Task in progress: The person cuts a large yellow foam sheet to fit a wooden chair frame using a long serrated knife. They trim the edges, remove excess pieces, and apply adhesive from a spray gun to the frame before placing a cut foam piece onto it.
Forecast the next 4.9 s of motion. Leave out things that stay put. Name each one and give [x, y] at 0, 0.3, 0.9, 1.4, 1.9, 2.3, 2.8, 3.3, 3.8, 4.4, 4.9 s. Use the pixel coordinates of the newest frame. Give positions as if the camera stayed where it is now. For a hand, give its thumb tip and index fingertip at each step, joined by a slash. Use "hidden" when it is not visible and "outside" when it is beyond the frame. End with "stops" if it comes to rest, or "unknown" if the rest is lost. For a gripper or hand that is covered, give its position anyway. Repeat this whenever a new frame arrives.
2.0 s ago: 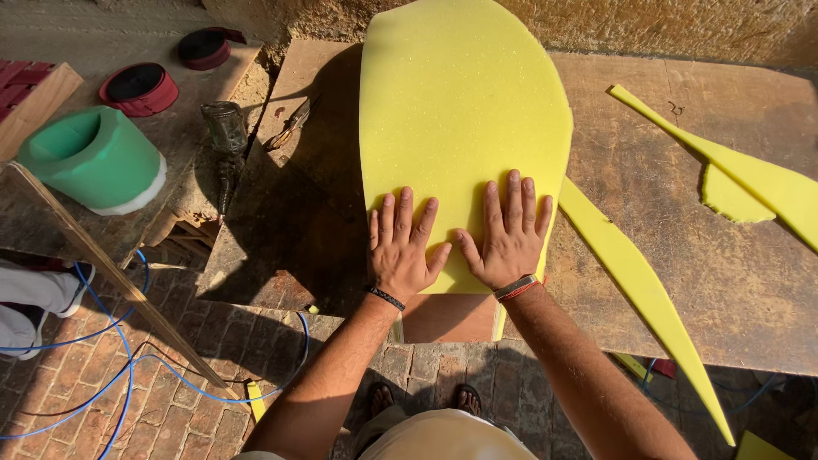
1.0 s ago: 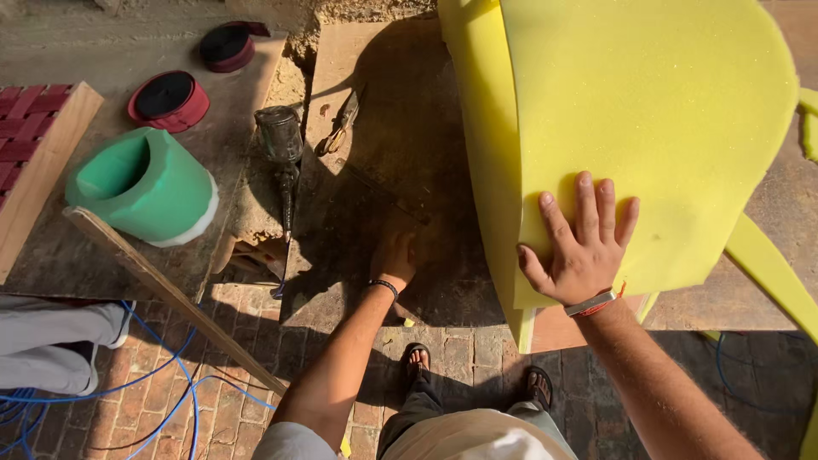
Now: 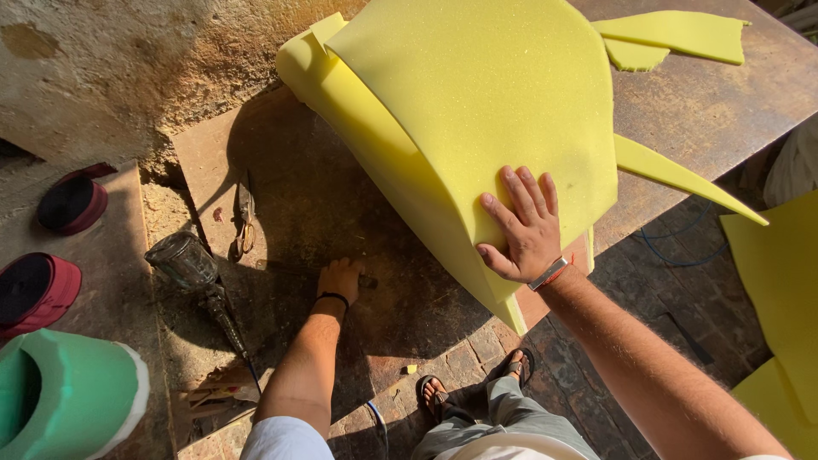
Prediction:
yellow foam sheet: [498, 115] [497, 119] [517, 134] [487, 138] [507, 199] [507, 199] [485, 190] [477, 183] [464, 195] [459, 192] [488, 181]
long serrated knife: hidden [312, 274] [494, 163] [547, 107] [631, 62] [653, 127] [683, 19] [596, 116] [813, 35] [614, 321] [649, 259]
curved yellow foam offcut: hidden hidden hidden hidden [447, 32] outside [489, 66] [621, 172] outside outside outside
left hand: [351, 277]/[361, 268] [367, 266]/[374, 264] [409, 124]/[380, 98] [387, 101]/[330, 73] [409, 19]/outside [672, 66]/[648, 8] [529, 258]/[534, 212] [550, 222]/[553, 192] [550, 220]/[556, 176] [554, 230]/[569, 181] [550, 247]/[563, 206]
right hand: [483, 244]/[484, 194] [481, 242]/[481, 192] [590, 140]/[576, 134] [618, 56]/[599, 57] [718, 49]/[710, 54] [699, 162]/[693, 160] [670, 97]/[671, 96] [576, 188]/[576, 176] [777, 90]/[787, 75] [629, 377]/[625, 373] [658, 327]/[656, 322]

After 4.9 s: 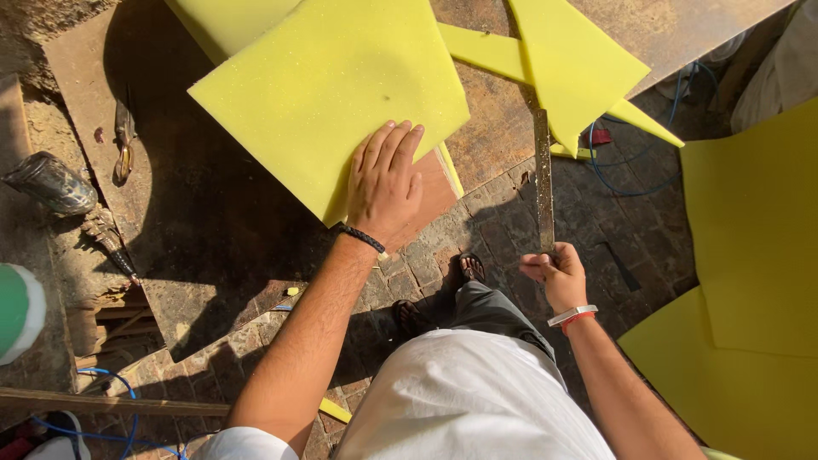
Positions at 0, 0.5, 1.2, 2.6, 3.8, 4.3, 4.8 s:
yellow foam sheet: [339, 96] [348, 108] [395, 173] [389, 273] [389, 278] [390, 283] [229, 246]
long serrated knife: [544, 185] outside [345, 2] [342, 232] [317, 166] [214, 83] outside
foam-covered wooden chair frame: [236, 26] [236, 26] [300, 82] [298, 108] [298, 108] [304, 72] [389, 47]
left hand: [410, 170]/[415, 125] [329, 219]/[294, 222] [290, 309]/[307, 299] [309, 302]/[316, 318] [304, 319]/[311, 335] [355, 313]/[345, 291] [167, 228]/[206, 203]
right hand: [543, 254]/[542, 249] outside [416, 64]/[414, 67] [364, 158]/[357, 170] [323, 78]/[307, 89] [246, 37]/[244, 26] outside

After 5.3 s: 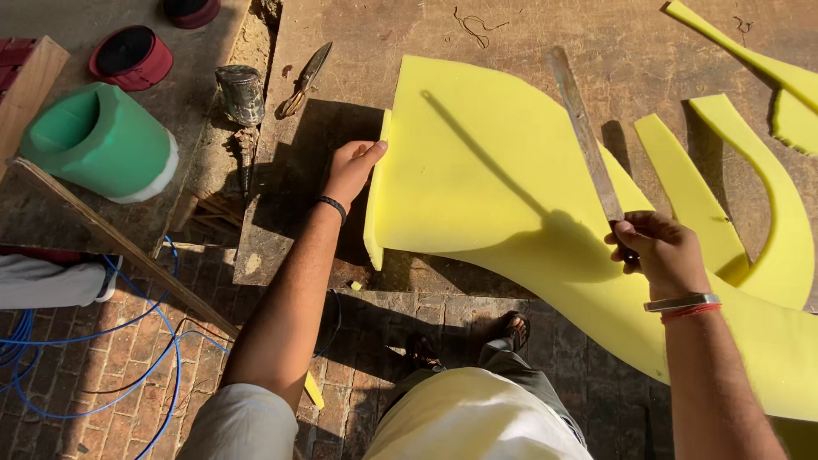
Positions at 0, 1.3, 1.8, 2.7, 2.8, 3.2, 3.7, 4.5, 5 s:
yellow foam sheet: [377, 192] [360, 200] [360, 197] [365, 197] [364, 208] [361, 200] [363, 186] outside outside
long serrated knife: [588, 143] [444, 181] [426, 190] [442, 220] [433, 220] [422, 215] [428, 228] [585, 43] [595, 17]
foam-covered wooden chair frame: [562, 230] [584, 216] [584, 216] [584, 216] [584, 216] [584, 216] [584, 216] [681, 181] [704, 149]
left hand: [381, 146]/[379, 149] [366, 144]/[362, 144] [365, 136]/[361, 136] [366, 145]/[356, 143] [373, 183]/[348, 174] [362, 208]/[350, 210] [330, 211]/[334, 204] [514, 51]/[488, 21] outside
right hand: [625, 228]/[621, 228] [502, 196]/[488, 184] [495, 206]/[483, 194] [503, 242]/[498, 223] [498, 242]/[499, 226] [482, 235]/[491, 224] [485, 244]/[494, 238] [642, 105]/[632, 90] [623, 86]/[612, 66]

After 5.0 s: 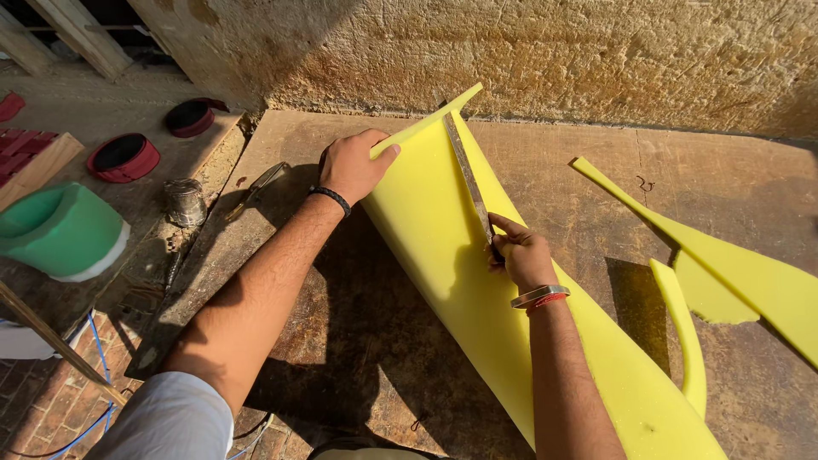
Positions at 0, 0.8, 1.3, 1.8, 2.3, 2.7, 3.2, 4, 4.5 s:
yellow foam sheet: [428, 123] [438, 109] [440, 122] [420, 128] [424, 126] [421, 121] [424, 127] [411, 126] [436, 147]
long serrated knife: [469, 179] [441, 176] [431, 197] [422, 213] [410, 204] [400, 197] [395, 197] [392, 217] [393, 224]
foam-covered wooden chair frame: [537, 319] [534, 301] stops
left hand: [397, 149]/[387, 140] [416, 124]/[414, 123] [410, 139]/[410, 130] [374, 152]/[370, 141] [372, 151]/[367, 140] [360, 163]/[352, 153] [363, 165]/[356, 155] [356, 150]/[353, 141] [360, 180]/[357, 172]
right hand: [495, 240]/[489, 220] [464, 256]/[464, 233] [450, 271]/[451, 247] [447, 278]/[444, 251] [435, 278]/[435, 254] [426, 279]/[428, 255] [421, 281]/[422, 257] [411, 272]/[411, 255] [413, 272]/[415, 260]

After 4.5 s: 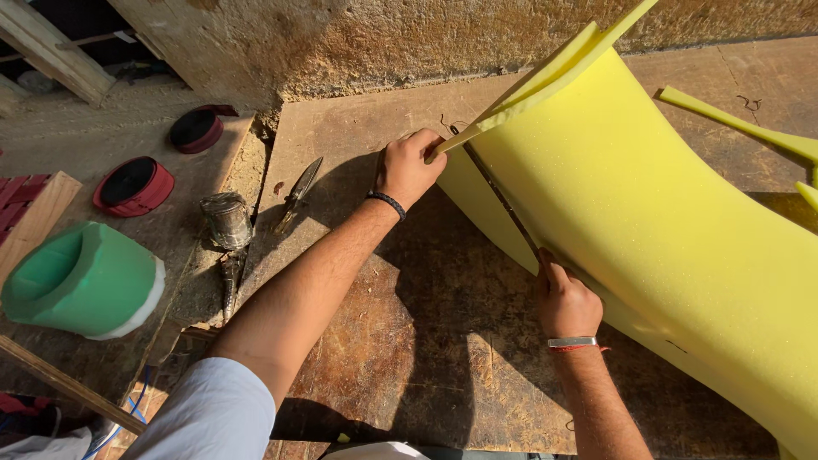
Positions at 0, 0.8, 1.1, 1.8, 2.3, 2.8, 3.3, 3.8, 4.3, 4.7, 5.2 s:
long serrated knife: [498, 195] [473, 206] [536, 251] [750, 172] [573, 127] [563, 109] [553, 143] [547, 143] [539, 109] [531, 118] [650, 202]
ring-shaped yellow foam trimming: hidden hidden outside [736, 168] stops
left hand: [441, 153]/[436, 144] [435, 142]/[427, 134] [488, 60]/[480, 51] [616, 120]/[624, 102] [528, 73]/[526, 65] [527, 76]/[543, 60] [526, 81]/[532, 69] [510, 88]/[505, 91] [502, 84]/[502, 105] [499, 81]/[510, 88] [543, 94]/[533, 69]
right hand: [535, 247]/[536, 232] [524, 284]/[520, 257] [578, 342]/[585, 324] [691, 305]/[700, 290] [564, 220]/[570, 191] [559, 211]/[564, 180] [557, 232]/[562, 204] [556, 238]/[561, 206] [543, 217]/[549, 184] [532, 228]/[540, 195] [618, 313]/[621, 287]

